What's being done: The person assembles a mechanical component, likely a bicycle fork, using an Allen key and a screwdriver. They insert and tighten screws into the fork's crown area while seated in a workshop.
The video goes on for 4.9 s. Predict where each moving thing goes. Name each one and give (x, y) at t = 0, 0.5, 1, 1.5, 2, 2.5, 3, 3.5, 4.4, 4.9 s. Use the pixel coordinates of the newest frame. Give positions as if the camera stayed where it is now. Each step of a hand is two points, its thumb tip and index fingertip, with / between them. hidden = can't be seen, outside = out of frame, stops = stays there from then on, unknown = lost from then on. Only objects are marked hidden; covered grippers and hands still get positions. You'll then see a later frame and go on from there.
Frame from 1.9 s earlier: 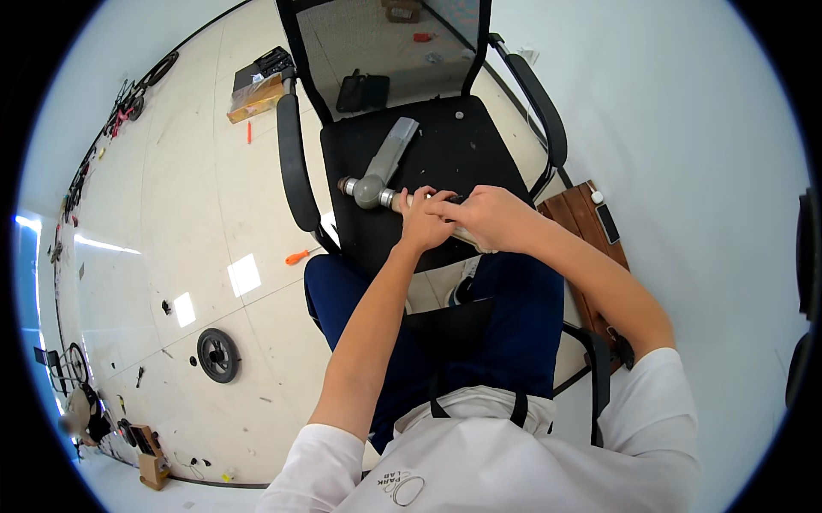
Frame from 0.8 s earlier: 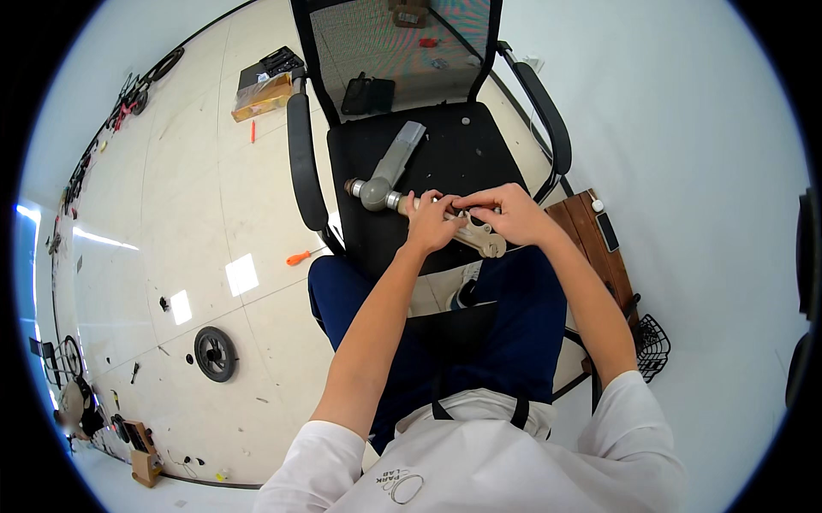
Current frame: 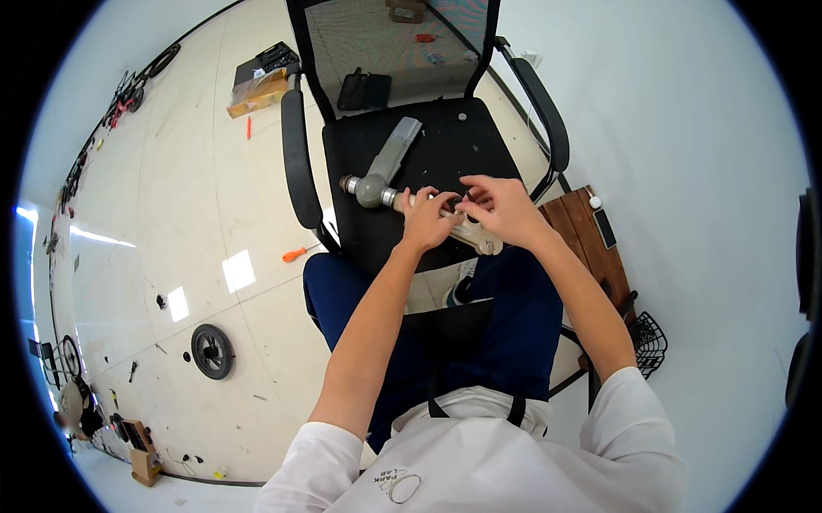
beige bicycle fork with grey frame stub and brake caliper: (403, 201) (403, 199) (400, 198) (393, 199) (403, 191) (400, 193) (444, 175) (435, 168) (427, 162) (432, 159)
black Allen key: (465, 196) (464, 194) (464, 192) (463, 182) (463, 173) hidden hidden hidden hidden (489, 123)
left hand: (460, 218)/(455, 197) (463, 216)/(456, 199) (461, 210)/(452, 190) (445, 209)/(447, 194) (455, 199)/(452, 185) (453, 196)/(452, 188) (492, 167)/(481, 176) (489, 147)/(477, 153) (483, 144)/(482, 139) (484, 136)/(483, 131)
right hand: (464, 203)/(463, 191) (471, 210)/(464, 210) (464, 203)/(465, 189) (464, 177)/(457, 186) (464, 183)/(460, 182) (465, 182)/(457, 181) (517, 144)/(508, 142) (520, 118)/(497, 128) (494, 135)/(481, 123) (484, 128)/(486, 124)

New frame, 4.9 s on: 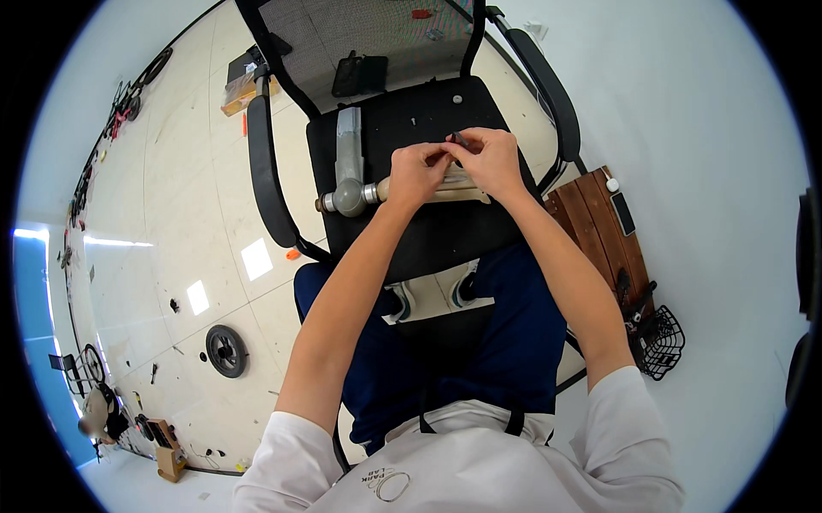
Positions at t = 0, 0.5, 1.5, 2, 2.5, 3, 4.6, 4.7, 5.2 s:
beige bicycle fork with grey frame stub and brake caliper: (385, 191) (393, 178) (391, 169) (387, 171) (390, 170) (388, 170) (390, 165) (391, 165) (404, 162)
black Allen key: (456, 139) (463, 125) (458, 120) (453, 117) (462, 122) (450, 114) (447, 123) (453, 124) (471, 142)
left hand: (451, 155)/(451, 147) (453, 145)/(455, 138) (448, 137)/(448, 131) (445, 142)/(448, 135) (448, 138)/(448, 132) (444, 137)/(444, 130) (443, 132)/(438, 123) (443, 137)/(442, 128) (455, 165)/(455, 155)
right hand: (448, 146)/(453, 139) (454, 135)/(457, 130) (447, 123)/(452, 117) (445, 122)/(442, 119) (448, 118)/(450, 113) (440, 114)/(432, 107) (439, 104)/(434, 105) (452, 86)/(444, 88) (490, 121)/(494, 114)

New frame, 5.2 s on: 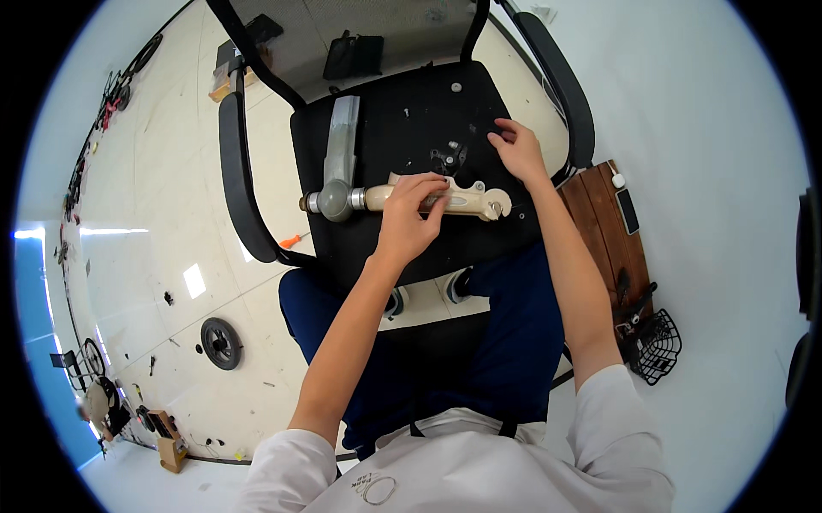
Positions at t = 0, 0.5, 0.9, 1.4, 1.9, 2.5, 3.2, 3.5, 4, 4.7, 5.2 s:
beige bicycle fork with grey frame stub and brake caliper: (381, 198) (405, 200) (424, 187) (403, 174) (375, 188) (384, 175) (354, 175) (340, 186) (334, 193) (329, 201) (331, 200)
black Allen key: (468, 149) (485, 163) (485, 163) (485, 163) (485, 163) (469, 160) (455, 165) (442, 179) (428, 170) (403, 179) (402, 172)
left hand: (445, 200)/(446, 188) (472, 211)/(470, 195) (484, 213)/(458, 183) (460, 207)/(437, 189) (424, 220)/(407, 203) (432, 206)/(417, 199) (404, 179)/(401, 172) (390, 188)/(385, 181) (381, 190)/(379, 185) (371, 198)/(371, 188) (369, 195)/(373, 184)
right hand: (491, 133)/(496, 122) (495, 177)/(489, 186) (498, 219)/(496, 218) (475, 205)/(473, 195) (441, 208)/(443, 197) (478, 159)/(480, 151) (420, 165)/(420, 160) (397, 180)/(395, 177) (383, 179)/(381, 177) (385, 178)/(369, 178) (371, 180)/(369, 173)

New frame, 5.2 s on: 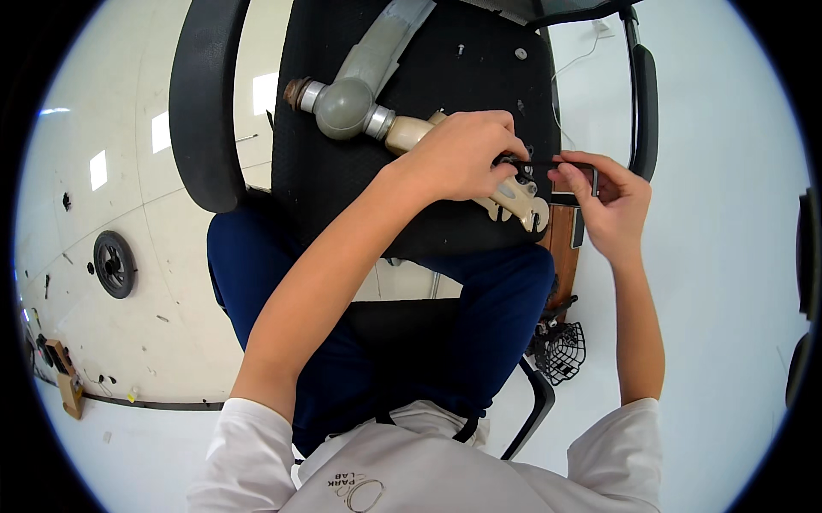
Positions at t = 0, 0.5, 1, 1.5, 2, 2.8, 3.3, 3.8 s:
beige bicycle fork with grey frame stub and brake caliper: (410, 136) (403, 139) (399, 142) (387, 141) (387, 144) (384, 141) (489, 150) (613, 196)
black Allen key: (560, 164) (564, 169) (558, 178) (547, 165) (536, 156) (536, 152) (580, 190) (661, 216)
left hand: (507, 171)/(517, 157) (516, 174)/(519, 163) (506, 180)/(515, 172) (499, 176)/(501, 166) (486, 179)/(511, 134) (490, 173)/(487, 160) (564, 196)/(568, 190) (627, 219)/(638, 214)
right hand: (564, 169)/(560, 154) (573, 192)/(565, 162) (598, 199)/(582, 173) (559, 177)/(558, 149) (580, 179)/(565, 158) (563, 168)/(558, 154) (595, 192)/(593, 182) (631, 223)/(621, 214)

